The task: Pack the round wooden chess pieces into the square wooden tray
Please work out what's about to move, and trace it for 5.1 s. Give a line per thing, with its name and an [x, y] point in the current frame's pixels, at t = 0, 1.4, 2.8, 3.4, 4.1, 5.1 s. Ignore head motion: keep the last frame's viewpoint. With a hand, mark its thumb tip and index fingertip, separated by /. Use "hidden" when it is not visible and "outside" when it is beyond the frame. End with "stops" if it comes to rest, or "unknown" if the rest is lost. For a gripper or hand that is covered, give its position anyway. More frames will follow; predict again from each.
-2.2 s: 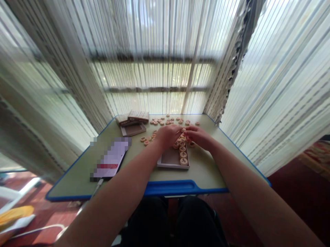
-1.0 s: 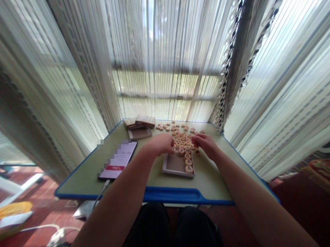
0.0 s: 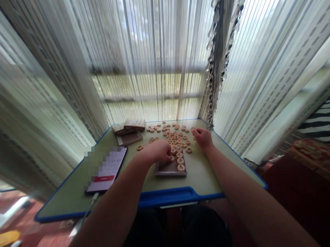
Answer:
left hand: [172, 159]/[168, 160] [166, 157]/[168, 158] [166, 141]/[165, 144] [166, 139]/[164, 141] [161, 135]/[161, 136] [149, 148]/[135, 137]
right hand: [193, 129]/[194, 136] [192, 130]/[193, 137] [190, 131]/[191, 137] [189, 142]/[186, 139] [189, 143]/[189, 141] [195, 142]/[196, 142]

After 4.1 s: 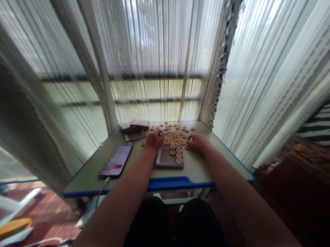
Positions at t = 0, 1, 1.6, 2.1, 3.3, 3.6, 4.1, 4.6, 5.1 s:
round wooden chess piece: [189, 142] hidden [194, 143] [174, 146] [174, 151] stops
left hand: [162, 133]/[162, 134] [151, 144]/[140, 134] [161, 143]/[154, 135] [163, 148]/[162, 137] [167, 153]/[170, 149] [168, 154]/[171, 150] [169, 156]/[172, 150] stops
right hand: [187, 142]/[187, 141] [193, 141]/[194, 142] [194, 142]/[194, 142] [174, 148]/[174, 146] [172, 153]/[174, 151] [172, 153]/[174, 150] [172, 152]/[175, 150] [173, 151]/[175, 150] [178, 144]/[178, 143]

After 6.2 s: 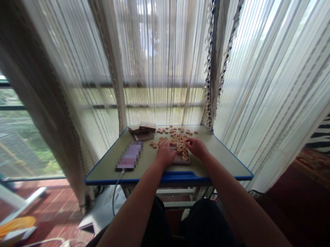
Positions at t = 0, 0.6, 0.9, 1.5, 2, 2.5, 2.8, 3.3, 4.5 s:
left hand: [175, 152]/[173, 145] [164, 136]/[166, 136] [169, 137]/[170, 138] [170, 138]/[169, 141] [176, 138]/[175, 141] [185, 143]/[184, 145] [184, 146]/[185, 147] [181, 140]/[182, 141] [173, 134]/[173, 133]
right hand: [186, 143]/[185, 143] [187, 141]/[188, 144] [189, 137]/[185, 143] [184, 140]/[180, 140] [185, 141]/[183, 141] [187, 140]/[184, 141] [186, 140]/[185, 141] [186, 141]/[185, 139] [185, 164]/[178, 138]

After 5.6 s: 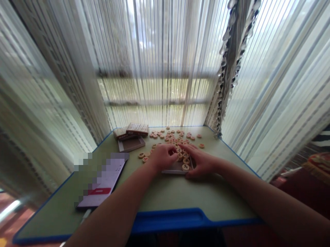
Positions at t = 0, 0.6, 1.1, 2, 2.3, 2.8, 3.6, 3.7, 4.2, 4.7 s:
round wooden chess piece: [175, 156] [177, 163] [180, 161] [176, 163] [180, 162] [179, 161] [180, 162] [180, 161] [179, 167] [179, 167]
left hand: [177, 155]/[177, 156] [173, 163]/[172, 164] [181, 166]/[175, 166] [173, 166]/[171, 166] [177, 165]/[174, 165] [182, 165]/[176, 164] [181, 166]/[175, 164] [181, 166]/[174, 165] [159, 146]/[163, 143] [160, 149]/[164, 145]

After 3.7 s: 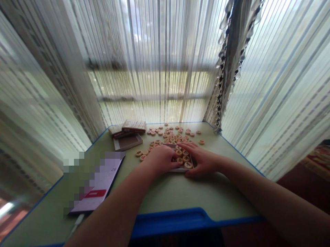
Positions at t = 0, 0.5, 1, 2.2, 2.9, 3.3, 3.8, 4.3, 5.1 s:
square wooden tray: [177, 158] [177, 159] [178, 166] stops
round wooden chess piece: [180, 161] [180, 168] stops
left hand: [181, 164]/[174, 164] [157, 144]/[162, 141] [159, 147]/[163, 143] [165, 150]/[170, 149] [167, 148]/[167, 150] [165, 148]/[166, 150] [164, 148]/[164, 151] [164, 149]/[164, 151] [169, 143]/[169, 137]
right hand: [189, 176]/[178, 144] [189, 176]/[179, 143] [195, 185]/[178, 146] [189, 148]/[186, 147] [189, 148]/[187, 145] [190, 150]/[184, 144] [179, 165]/[176, 161] [178, 168]/[178, 168] [179, 165]/[178, 163]

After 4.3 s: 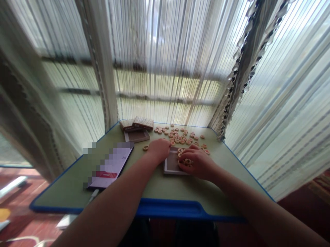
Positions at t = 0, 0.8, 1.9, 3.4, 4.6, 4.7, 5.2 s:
left hand: [169, 147]/[168, 149] [174, 143]/[175, 137] [174, 145]/[177, 145] [174, 143]/[172, 143] [187, 143]/[187, 142] [180, 143]/[182, 141] [174, 149]/[175, 149]
right hand: [181, 166]/[180, 165] [181, 163]/[181, 161] [186, 149]/[186, 141] [187, 147]/[186, 142] [189, 151]/[187, 144] [188, 152]/[188, 147] [184, 174]/[181, 165]

